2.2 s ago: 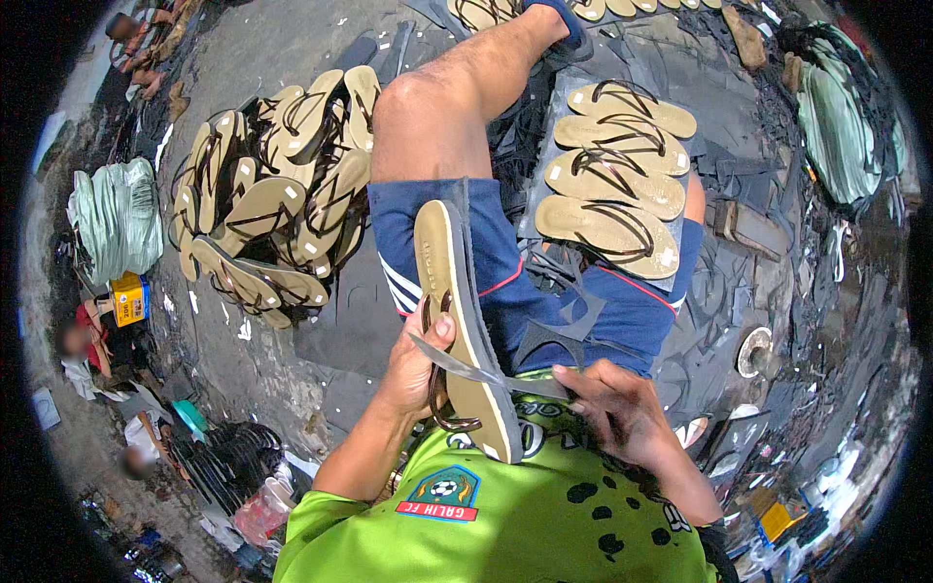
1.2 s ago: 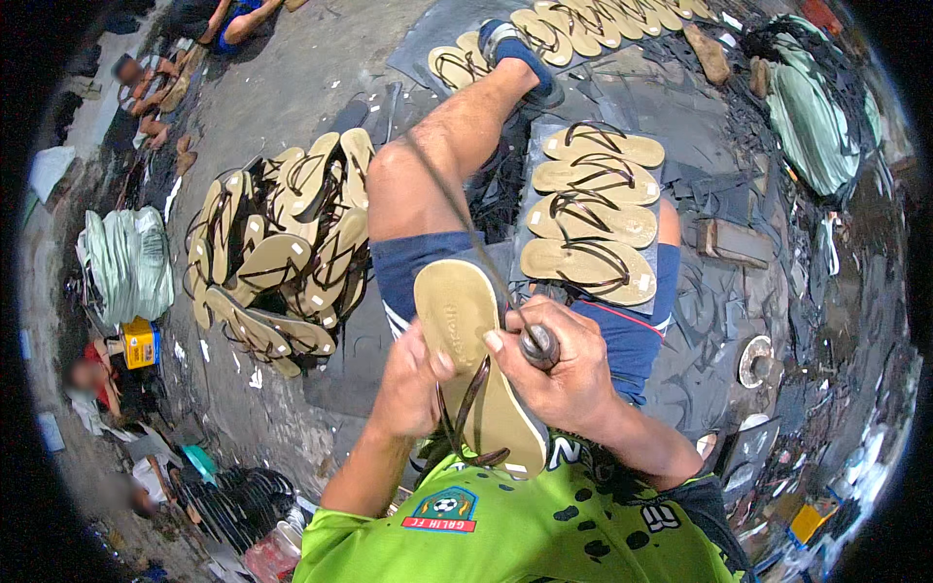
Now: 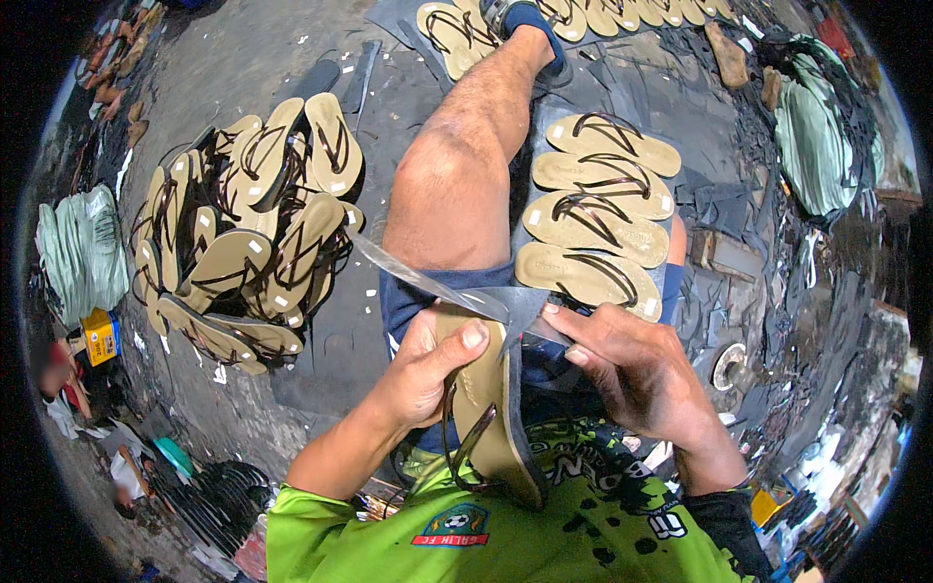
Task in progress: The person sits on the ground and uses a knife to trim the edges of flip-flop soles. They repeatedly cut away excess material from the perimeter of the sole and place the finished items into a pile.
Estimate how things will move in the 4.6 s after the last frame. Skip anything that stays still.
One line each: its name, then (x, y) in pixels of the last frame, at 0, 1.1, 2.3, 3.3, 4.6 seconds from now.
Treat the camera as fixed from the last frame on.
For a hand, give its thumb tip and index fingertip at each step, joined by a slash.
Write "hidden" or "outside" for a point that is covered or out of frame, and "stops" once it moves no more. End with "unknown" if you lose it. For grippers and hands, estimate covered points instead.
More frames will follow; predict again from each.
long curved knife: (481, 305) (658, 295) (467, 370) (668, 257) (565, 407)
tan flip-flop with brown straps: (488, 401) (320, 156) (412, 312) (151, 275) (151, 275)
tan flip-flop with brown straps: (589, 278) (589, 278) (589, 278) (589, 278) (478, 409)
tan flip-flop with brown straps: (596, 229) (596, 229) (596, 229) (596, 229) (529, 299)
tan flip-flop with brown straps: (602, 182) (602, 182) (602, 182) (602, 182) (582, 230)
tan flip-flop with brown straps: (612, 143) (612, 143) (612, 143) (612, 143) (633, 184)
left hand: (481, 327)/(507, 314) (310, 320)/(322, 275) (472, 415)/(474, 354) (332, 284)/(353, 275) (479, 409)/(492, 375)
right hand: (574, 361)/(553, 311) (659, 354)/(647, 304) (543, 416)/(525, 371) (649, 298)/(649, 304) (581, 461)/(586, 439)

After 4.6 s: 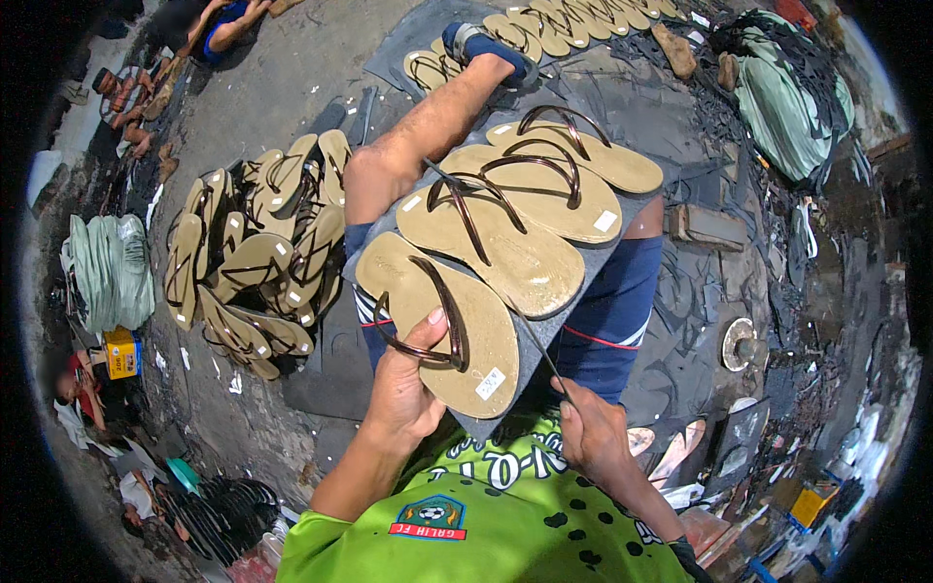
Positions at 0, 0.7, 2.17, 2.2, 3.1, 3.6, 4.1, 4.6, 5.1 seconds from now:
long curved knife: (536, 347) (469, 279) (520, 267) (520, 264) (502, 335) (442, 252) (417, 239) (454, 219) (493, 200)
tan flip-flop with brown straps: (437, 321) (430, 307) (478, 375) (480, 372) (423, 332) (422, 301) (431, 276) (421, 211) (466, 196)
tan flip-flop with brown straps: (490, 248) (496, 253) (583, 246) stops
tan flip-flop with brown straps: (534, 192) (534, 191) (574, 200) stops
left hand: (438, 321)/(454, 299) (448, 330)/(458, 305) (424, 314)/(455, 308) (428, 315)/(458, 309) (394, 265)/(433, 268) (425, 256)/(449, 264) (449, 266)/(469, 262) (387, 176)/(399, 160) (474, 213)/(505, 193)
right hand: (563, 409)/(562, 380) (503, 348)/(494, 299) (503, 342)/(517, 346) (507, 346)/(519, 351) (550, 369)/(536, 330) (531, 300)/(499, 243) (529, 250)/(491, 223) (536, 203)/(521, 186) (551, 291)/(561, 244)

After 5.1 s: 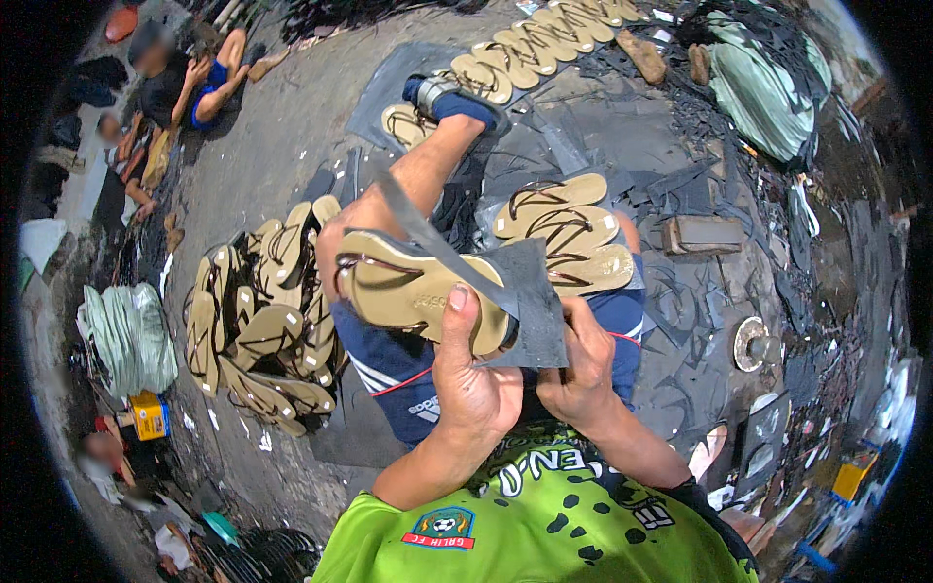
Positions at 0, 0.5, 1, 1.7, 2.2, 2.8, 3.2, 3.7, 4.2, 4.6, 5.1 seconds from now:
long curved knife: (466, 270) (494, 294) (473, 333) (462, 401) (448, 378) (481, 169) (436, 280) (500, 405) (430, 316) (416, 306) (455, 272)
tan flip-flop with brown straps: (426, 291) (436, 296) (436, 322) (424, 335) (436, 344) (444, 357) (441, 386) (451, 405) (452, 401) (460, 405) (466, 402)
left hand: (441, 297)/(471, 267) (466, 309)/(483, 282) (483, 372)/(497, 346) (416, 359)/(445, 357) (416, 369)/(449, 369) (451, 407)/(468, 385) (387, 326)/(409, 308) (381, 325)/(422, 331) (413, 323)/(428, 313) (436, 336)/(451, 328) (442, 339)/(451, 323)
right hand: (534, 344)/(534, 303) (560, 365)/(558, 316) (561, 379)/(545, 364) (545, 426)/(513, 387) (526, 401)/(493, 359) (506, 232)/(505, 204) (451, 369)/(460, 344) (544, 426)/(531, 397) (501, 354)/(481, 314) (492, 336)/(477, 306) (493, 282)/(476, 264)

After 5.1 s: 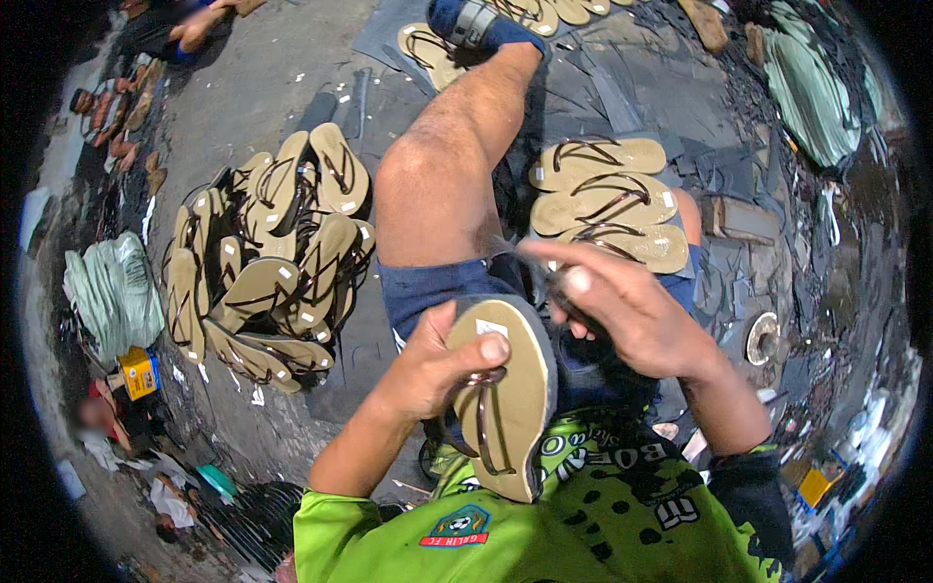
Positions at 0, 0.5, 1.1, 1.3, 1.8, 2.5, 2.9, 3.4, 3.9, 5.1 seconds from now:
long curved knife: (518, 252) (527, 306) (521, 295) (519, 258) (492, 202) (710, 194) (701, 217) (607, 326) (581, 394) (520, 280)
tan flip-flop with brown straps: (501, 394) (393, 255) (447, 277) (461, 282) (462, 322) (226, 349) stops
tan flip-flop with brown straps: (620, 248) (620, 248) (620, 248) (620, 248) (620, 248) (620, 248) (576, 247) (504, 303) (458, 347) (503, 348)
tan flip-flop with brown straps: (604, 204) (604, 204) (604, 204) (604, 204) (604, 204) (604, 204) (593, 194) (560, 255) (529, 270) (570, 261)
tan flip-flop with brown straps: (598, 160) (598, 160) (598, 160) (598, 160) (598, 160) (598, 160) (614, 157) (623, 213) (606, 206) (634, 197)
left hand: (496, 339)/(500, 312) (404, 300)/(434, 266) (460, 323)/(484, 299) (499, 336)/(515, 300) (493, 417)/(479, 358) (338, 333)/(346, 310) (611, 251)/(618, 244) (540, 323)/(536, 303) (493, 392)/(502, 354) (556, 393)/(557, 358)
right hand: (574, 278)/(541, 241) (594, 374)/(598, 339) (591, 371)/(596, 322) (591, 354)/(588, 297) (552, 267)/(538, 220) (686, 243)/(683, 246) (648, 286)/(643, 288) (603, 407)/(590, 382) (595, 449)/(592, 425) (531, 365)/(525, 320)

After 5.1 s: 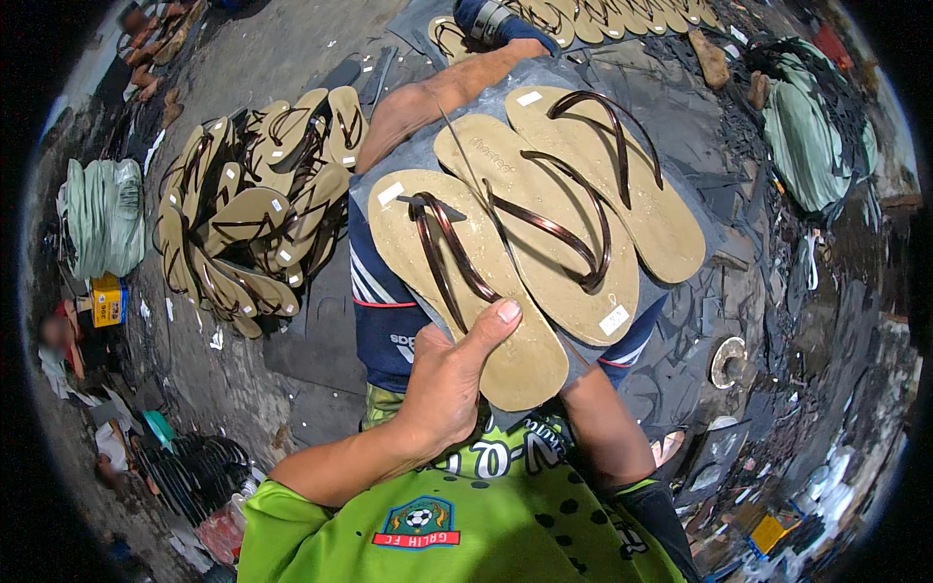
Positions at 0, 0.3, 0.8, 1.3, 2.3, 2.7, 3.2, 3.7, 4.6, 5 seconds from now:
long curved knife: (493, 219) (464, 188) (437, 138) (529, 209) (465, 270) (420, 209) (417, 216) (476, 177) (505, 245) (478, 194)
tan flip-flop with brown straps: (466, 287) (462, 290) (445, 342) (452, 329) (429, 310) (438, 285) (461, 302) (420, 221) (459, 234) (456, 255)
tan flip-flop with brown straps: (542, 226) (546, 235) (588, 237) stops
left hand: (512, 311)/(517, 292) (511, 318)/(516, 303) (491, 426)/(492, 402) (386, 255)/(436, 249) (425, 237)/(451, 236) (446, 238)/(466, 245) (481, 265)/(485, 262) (457, 241)/(483, 227) (478, 299)/(490, 271) (476, 335)/(477, 289)
right hand: (491, 304)/(492, 258) (464, 256)/(462, 215) (456, 207)/(444, 223) (514, 303)/(505, 284) (534, 325)/(526, 275) (507, 256)/(496, 219) (502, 211)/(517, 227) (529, 274)/(536, 234) (578, 338)/(568, 283) (535, 279)/(531, 220)

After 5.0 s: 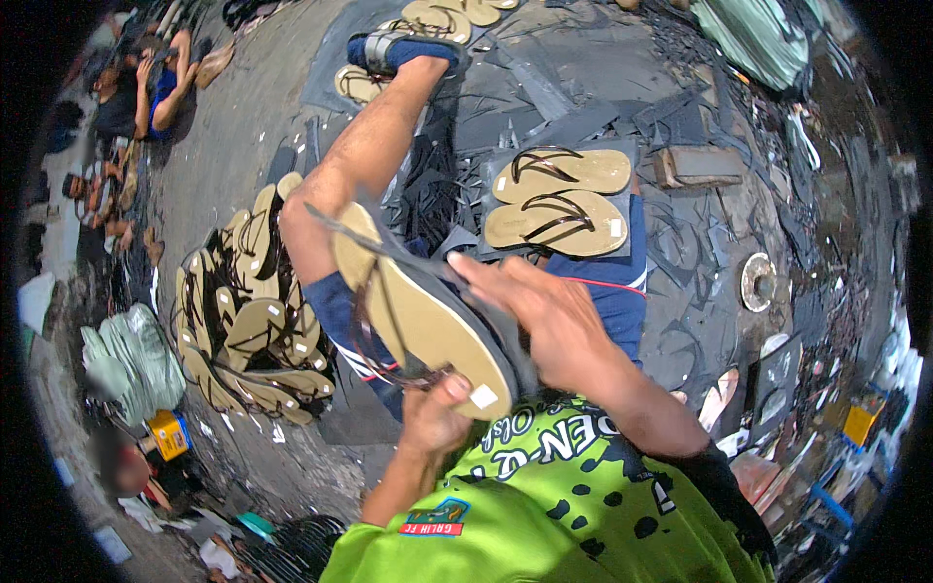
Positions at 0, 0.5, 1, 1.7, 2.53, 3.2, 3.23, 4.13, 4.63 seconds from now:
long curved knife: (408, 259) (419, 248) (457, 330) (498, 431) (385, 331) (489, 296) (495, 301) (455, 310) (401, 279)
tan flip-flop with brown straps: (420, 313) (423, 315) (434, 362) (412, 399) (411, 383) (424, 373) (428, 378) (421, 370) (408, 348)
left hand: (461, 382)/(456, 332) (446, 413)/(431, 330) (406, 336)/(424, 313) (395, 398)/(401, 367) (401, 378)/(414, 351) (344, 334)/(392, 314) (346, 336)/(395, 318) (385, 311)/(415, 294) (395, 300)/(429, 284)
right hand: (494, 313)/(468, 261) (456, 344)/(462, 336) (440, 356)/(451, 329) (574, 438)/(549, 420) (455, 353)/(428, 316) (481, 424)/(472, 376) (485, 425)/(476, 378) (521, 328)/(496, 295) (495, 307)/(453, 265)

